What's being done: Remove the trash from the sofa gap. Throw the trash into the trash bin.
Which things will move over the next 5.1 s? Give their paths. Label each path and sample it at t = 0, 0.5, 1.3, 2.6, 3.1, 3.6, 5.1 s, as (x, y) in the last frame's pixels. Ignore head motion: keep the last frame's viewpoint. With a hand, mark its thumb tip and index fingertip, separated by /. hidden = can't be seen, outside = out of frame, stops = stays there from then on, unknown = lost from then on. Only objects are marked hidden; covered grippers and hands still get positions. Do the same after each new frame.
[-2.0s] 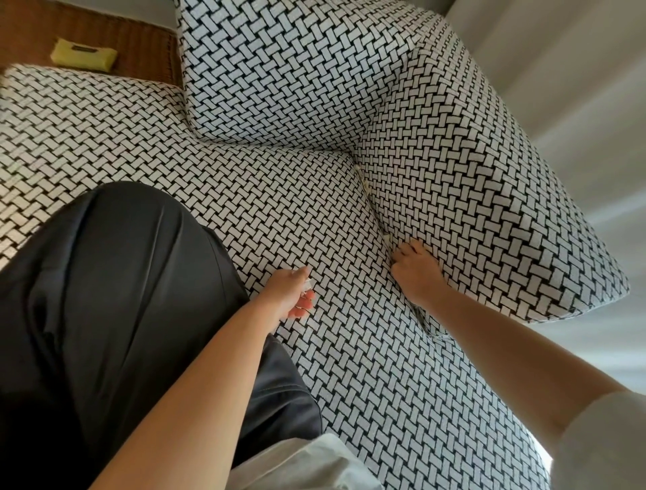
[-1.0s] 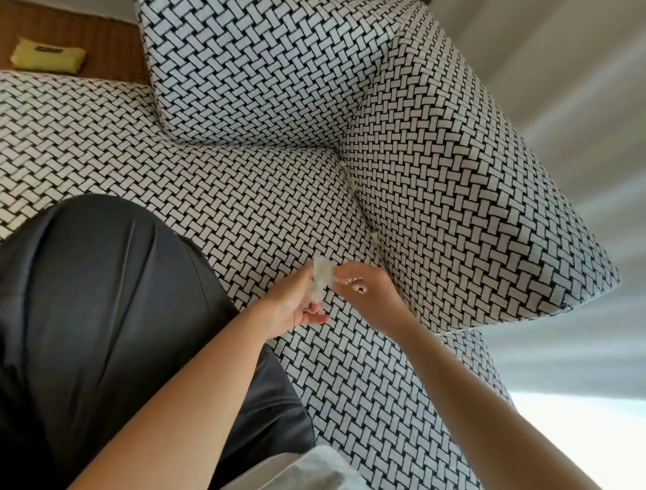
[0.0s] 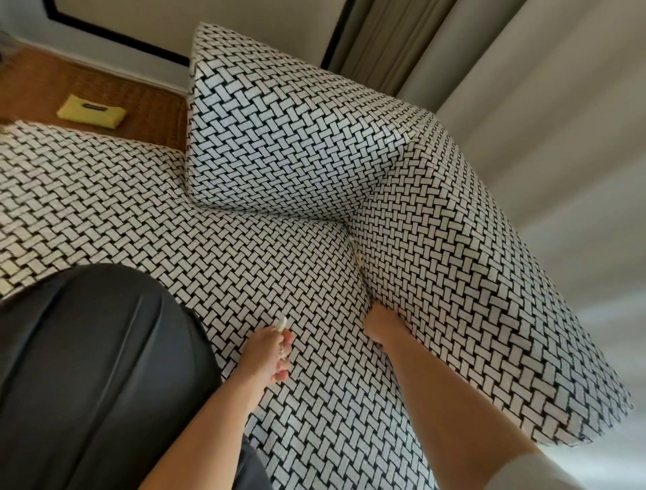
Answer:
small white paper scrap: (281, 323) (283, 322) (289, 324) hidden outside hidden hidden
white paper strip: hidden hidden (373, 333) outside hidden hidden hidden
left hand: (282, 339)/(295, 343) (281, 340)/(292, 343) (283, 319)/(287, 342) outside outside (80, 184)/(97, 200) (351, 245)/(357, 229)
right hand: (371, 317)/(370, 316) (367, 311)/(370, 312) (364, 337)/(373, 334) outside outside (178, 208)/(178, 215) (357, 259)/(364, 251)

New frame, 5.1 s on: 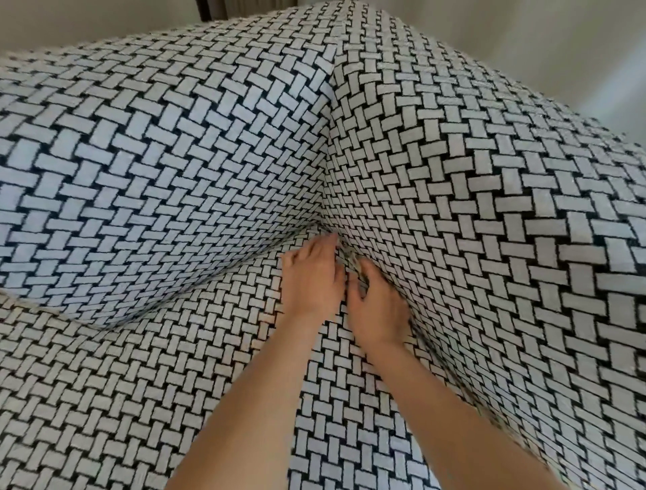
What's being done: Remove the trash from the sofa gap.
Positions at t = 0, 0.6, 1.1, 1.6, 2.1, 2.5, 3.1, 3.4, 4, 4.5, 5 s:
torn white paper piece: hidden (340, 246) (344, 255) (305, 262) (307, 261) (308, 264) (309, 259) (308, 270) (282, 357) outside outside
folded off-white paper piece: hidden hidden hidden hidden (337, 245) (334, 248) (329, 253) (325, 269) (315, 313) (75, 406) outside
left hand: (338, 257)/(336, 227) (333, 239)/(341, 234) (339, 245)/(344, 246) (288, 265)/(294, 250) (293, 269)/(296, 243) (290, 276)/(293, 253) (307, 265)/(297, 263) (296, 262)/(295, 277) (263, 340)/(268, 343) outside outside
right hand: (355, 272)/(360, 252) (352, 274)/(340, 247) (362, 271)/(350, 251) (351, 261)/(352, 238) (342, 244)/(348, 253) (347, 248)/(344, 264) (345, 252)/(344, 262) (336, 271)/(334, 288) (332, 314)/(333, 324) (113, 377)/(136, 395) outside

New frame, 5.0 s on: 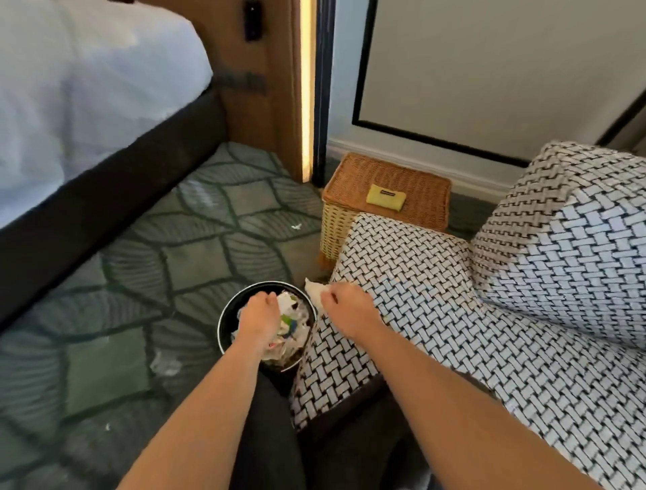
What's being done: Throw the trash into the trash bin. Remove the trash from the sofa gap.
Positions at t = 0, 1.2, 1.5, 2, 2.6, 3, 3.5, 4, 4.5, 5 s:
left hand: (268, 293)/(267, 304) (353, 273)/(360, 284) (503, 303)/(497, 307) (627, 434)/(625, 438) outside outside outside outside outside outside
right hand: (324, 288)/(328, 309) (400, 280)/(394, 291) (534, 328)/(523, 335) outside outside outside outside outside outside outside

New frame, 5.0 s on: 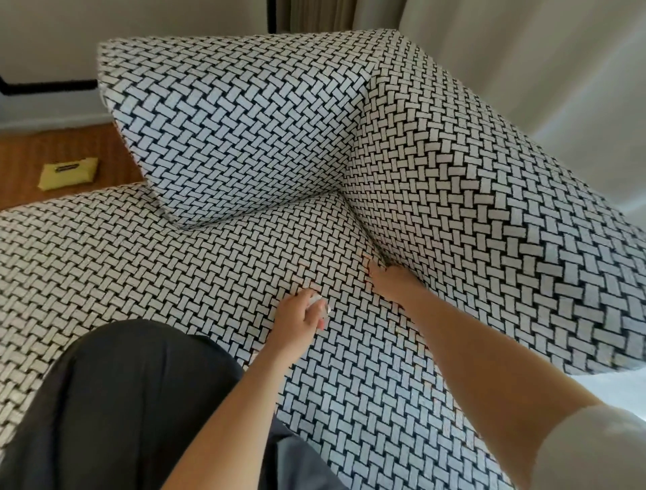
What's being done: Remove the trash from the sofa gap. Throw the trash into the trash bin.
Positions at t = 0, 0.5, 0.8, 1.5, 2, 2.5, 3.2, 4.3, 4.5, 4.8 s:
crumpled white tissue scrap: (319, 304) (317, 302) (317, 302) (172, 260) outside outside hidden hidden hidden hidden
thin white paper slip: hidden (401, 281) (403, 287) (230, 270) outside outside hidden hidden hidden hidden
left hand: (323, 298)/(327, 307) (326, 301)/(329, 314) (326, 299)/(329, 307) (180, 258)/(188, 261) outside outside outside/(17, 319) (413, 363)/(414, 343) (440, 367)/(446, 335) (460, 359)/(443, 327)
right hand: (372, 260)/(385, 277) (400, 290)/(402, 279) (408, 291)/(406, 282) (233, 253)/(222, 247) outside outside (70, 307)/(67, 301) (455, 390)/(477, 371) (474, 402)/(492, 384) (471, 385)/(488, 372)

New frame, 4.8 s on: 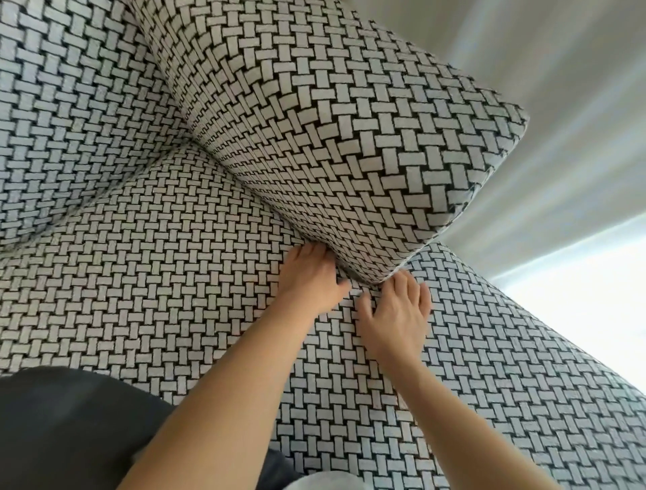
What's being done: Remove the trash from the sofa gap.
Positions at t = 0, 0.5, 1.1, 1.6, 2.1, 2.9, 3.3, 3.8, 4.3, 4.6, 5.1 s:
crumpled clear wrapper with paper scraps: hidden hidden hidden hidden hidden hidden hidden hidden (319, 302) (289, 306) (231, 322)
left hand: (350, 270)/(332, 245) (353, 272)/(326, 251) (347, 269)/(326, 230) (347, 268)/(334, 240) (348, 255)/(335, 229) (351, 270)/(336, 244) (361, 281)/(351, 265) (357, 268)/(351, 262) (317, 303)/(318, 297) (293, 303)/(296, 316) (210, 302)/(261, 311)
right hand: (365, 290)/(384, 271) (388, 284)/(401, 268) (378, 276)/(397, 254) (375, 281)/(387, 267) (368, 283)/(377, 283) (375, 286)/(375, 290) (375, 285)/(374, 290) (376, 285)/(375, 298) (364, 289)/(365, 296) (312, 314)/(311, 318) (239, 331)/(225, 320)

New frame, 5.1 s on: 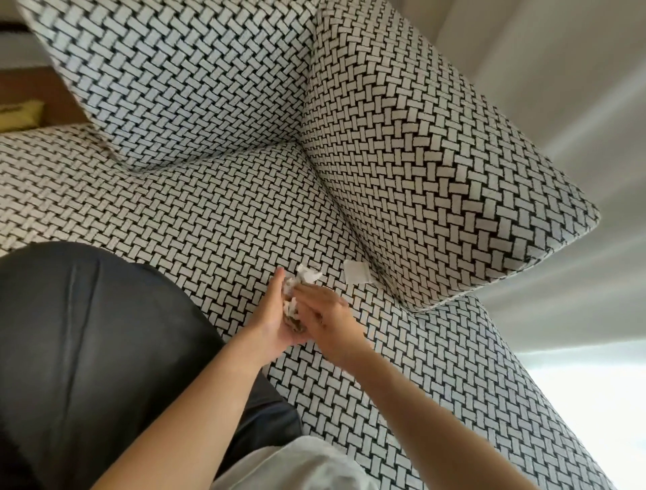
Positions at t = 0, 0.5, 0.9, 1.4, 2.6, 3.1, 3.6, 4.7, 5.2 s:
crumpled clear wrapper with paper scraps: (297, 291) (253, 348) (252, 306) (256, 318) (244, 309) (252, 316) (239, 290) (234, 292) (202, 283)
square beige paper piece: (356, 272) (309, 272) hidden hidden (266, 307) (267, 309) hidden hidden hidden
left hand: (287, 268)/(324, 291) (256, 280)/(262, 301) (254, 286)/(264, 294) (250, 279)/(273, 292) (242, 275)/(253, 293) (248, 282)/(257, 298) (249, 280)/(265, 281) (218, 285)/(234, 276) (190, 256)/(194, 248)
right hand: (302, 299)/(290, 288) (298, 279)/(330, 244) (294, 277)/(290, 275) (259, 290)/(247, 296) unknown

